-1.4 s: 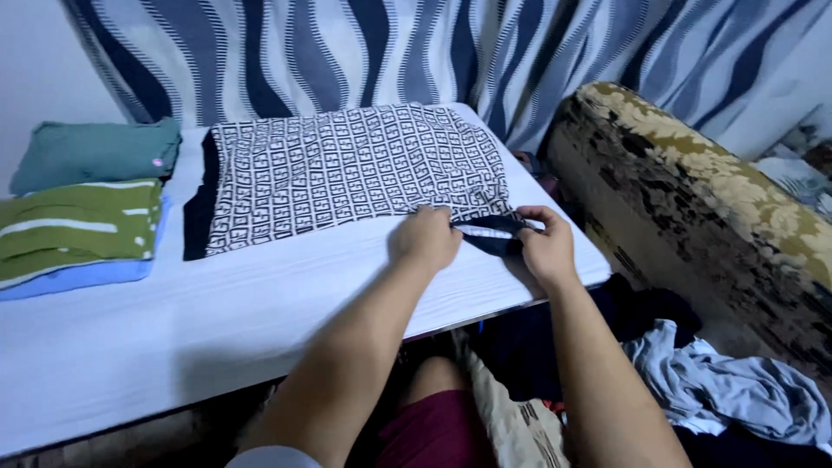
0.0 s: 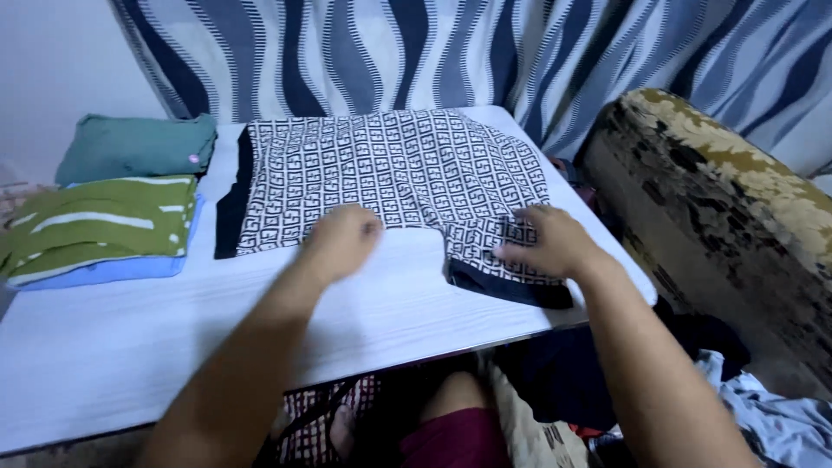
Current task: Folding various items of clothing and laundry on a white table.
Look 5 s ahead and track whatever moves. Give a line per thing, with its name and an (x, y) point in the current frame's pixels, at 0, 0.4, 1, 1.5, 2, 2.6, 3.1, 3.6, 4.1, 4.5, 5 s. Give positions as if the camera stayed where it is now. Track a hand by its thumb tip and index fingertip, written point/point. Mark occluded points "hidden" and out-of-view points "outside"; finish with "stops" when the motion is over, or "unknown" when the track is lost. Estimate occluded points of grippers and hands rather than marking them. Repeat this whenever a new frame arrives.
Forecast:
black and white patterned shirt: (393, 182) (392, 185) (386, 195) (397, 198) (387, 200) (386, 196) (384, 206) (390, 191) (394, 193) (398, 200) (399, 206)
left hand: (379, 235)/(378, 233) (312, 247)/(284, 217) (288, 233)/(273, 229) (284, 165)/(274, 161) (284, 150)/(278, 125) (278, 149)/(284, 136) (274, 148)/(272, 132) (252, 120)/(255, 121) (275, 123)/(248, 100) (293, 141)/(271, 126) (285, 141)/(270, 138)
right hand: (498, 256)/(520, 213) (464, 255)/(484, 212) (475, 219)/(493, 200) (508, 115)/(518, 117) (467, 144)/(469, 115) (449, 132)/(465, 140) (465, 129)/(470, 150) (531, 77)/(543, 74) (501, 97)/(510, 85) (469, 135)/(507, 126) (480, 157)/(511, 148)

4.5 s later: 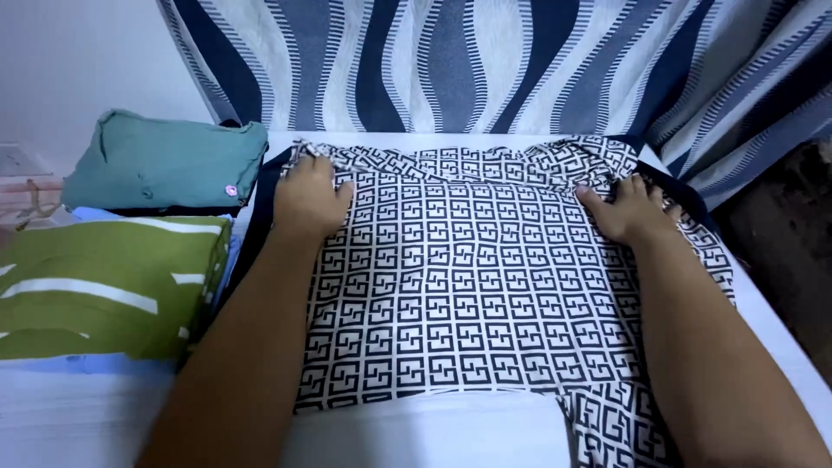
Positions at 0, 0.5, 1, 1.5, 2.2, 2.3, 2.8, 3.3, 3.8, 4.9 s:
black and white patterned shirt: (474, 270) (475, 280) (470, 276) (474, 263) (464, 264) (465, 264) (470, 261) (477, 258) (468, 251) (477, 217)
left hand: (348, 186)/(322, 163) (338, 189)/(320, 181) (335, 167)/(349, 141) (320, 129)/(321, 118) (280, 96)/(289, 84) (289, 110)/(290, 96) (364, 162)/(350, 154) (383, 164)/(347, 142) (381, 192)/(352, 165) (288, 240)/(298, 222)
right hand: (577, 189)/(626, 175) (590, 221)/(628, 207) (567, 172)/(582, 141) (629, 117)/(641, 113) (603, 116)/(612, 93) (569, 160)/(597, 97) (602, 123)/(608, 139) (582, 160)/(600, 159) (552, 237)/(561, 207) (715, 248)/(706, 212)

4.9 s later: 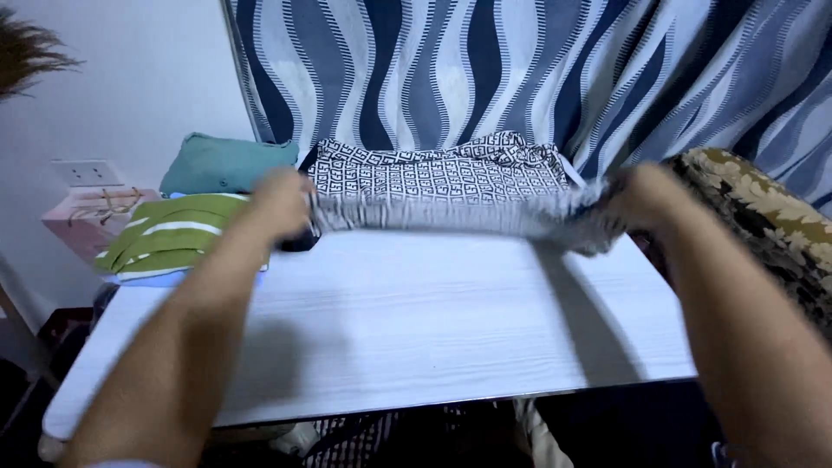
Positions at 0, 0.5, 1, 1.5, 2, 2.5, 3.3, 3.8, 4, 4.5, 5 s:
black and white patterned shirt: (449, 195) (456, 122) (436, 168) (453, 103) (461, 209) (457, 210) (455, 214) (461, 221) (458, 222) (461, 227) (452, 217)
left hand: (309, 207)/(316, 196) (275, 83)/(290, 65) (289, 128)/(301, 116) (272, 55)/(289, 33) (313, 266)/(329, 255) (303, 281)/(307, 277) (380, 289)/(378, 261) (565, 336)/(560, 308) (551, 301)/(549, 298) (553, 330)/(547, 322) (374, 254)/(346, 220)
right hand: (614, 210)/(608, 188) (683, 81)/(691, 75) (611, 118)/(587, 136) (679, 57)/(653, 46) (607, 271)/(607, 248) (587, 287)/(583, 274) (588, 288)/(597, 267) (617, 331)/(618, 309) (638, 305)/(632, 305) (617, 287)/(614, 269) (565, 243)/(580, 216)

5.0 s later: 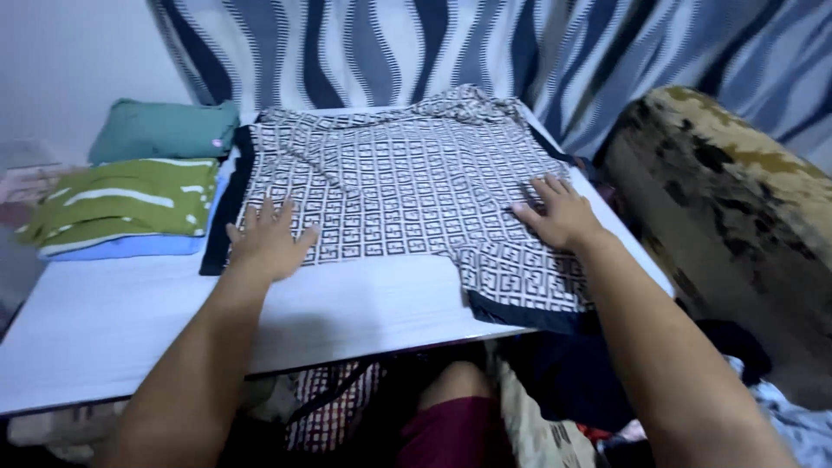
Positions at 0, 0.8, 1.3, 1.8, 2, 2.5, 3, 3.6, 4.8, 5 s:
left hand: (318, 232)/(288, 198) (292, 252)/(273, 227) (290, 274)/(291, 266) (280, 255)/(286, 245) (275, 260)/(281, 249) (240, 209)/(235, 195) (232, 182)/(224, 178) (250, 201)/(233, 195) (243, 189)/(235, 184) (241, 193)/(225, 176)
right hand: (515, 210)/(532, 182) (536, 232)/(549, 210) (580, 299)/(540, 280) (574, 245)/(564, 239) (578, 257)/(568, 257) (570, 155)/(552, 162) (547, 155)/(537, 155) (537, 162)/(556, 171) (405, 199)/(417, 185) (402, 205)/(413, 189)

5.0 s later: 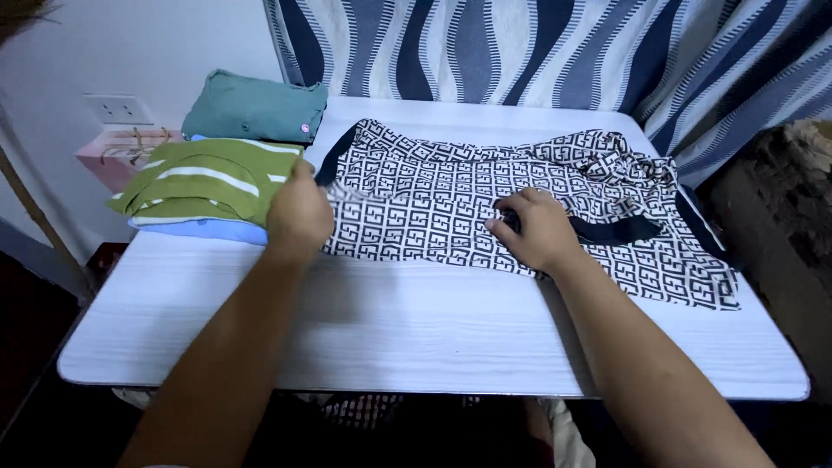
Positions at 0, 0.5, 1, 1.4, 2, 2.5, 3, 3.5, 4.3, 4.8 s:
black and white patterned shirt: (504, 208) (503, 208) (503, 220) (503, 220) (503, 220) (497, 220) (488, 216) (487, 215) (503, 218) (497, 216)
left hand: (319, 190)/(305, 171) (311, 176)/(303, 162) (393, 239)/(366, 215) (390, 240)/(364, 205) (563, 244)/(562, 218) (629, 217)/(617, 212) (592, 151)/(578, 152) (601, 181)/(569, 159) (517, 196)/(514, 169) (353, 211)/(357, 190)
right hand: (488, 225)/(500, 209) (486, 278)/(498, 274) (613, 213)/(630, 198) (654, 259)/(682, 236) (761, 268)/(744, 257) (743, 273)/(719, 284) (742, 268)/(716, 286) (749, 315)/(736, 291) (708, 278)/(718, 271) (579, 224)/(587, 206)

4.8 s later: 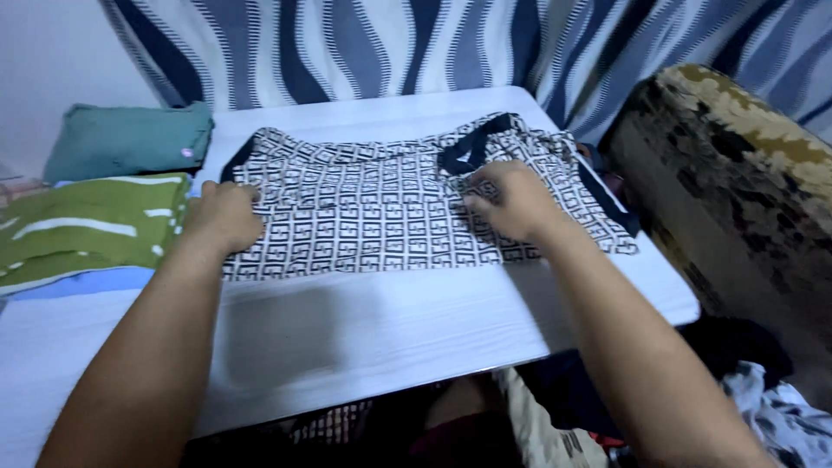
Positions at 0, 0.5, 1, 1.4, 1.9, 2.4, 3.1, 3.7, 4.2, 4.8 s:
black and white patterned shirt: (403, 205) (409, 200) (407, 195) (395, 198) (402, 203) (414, 197) (384, 204) (384, 212) (392, 210) (391, 204)
left hand: (251, 223)/(255, 201) (236, 186)/(232, 172) (278, 211)/(265, 199) (287, 227)/(267, 207) (286, 240)/(263, 209) (308, 238)/(281, 202) (435, 184)/(429, 160) (441, 173)/(441, 163) (439, 239)/(444, 228) (464, 230)/(469, 209)
right hand: (468, 202)/(474, 183) (439, 177)/(444, 173) (506, 186)/(517, 187) (603, 235)/(618, 234) (646, 257)/(643, 240) (532, 233)/(553, 200) (524, 138)/(536, 134) (522, 126)/(514, 124) (572, 219)/(579, 210) (538, 230)/(523, 200)

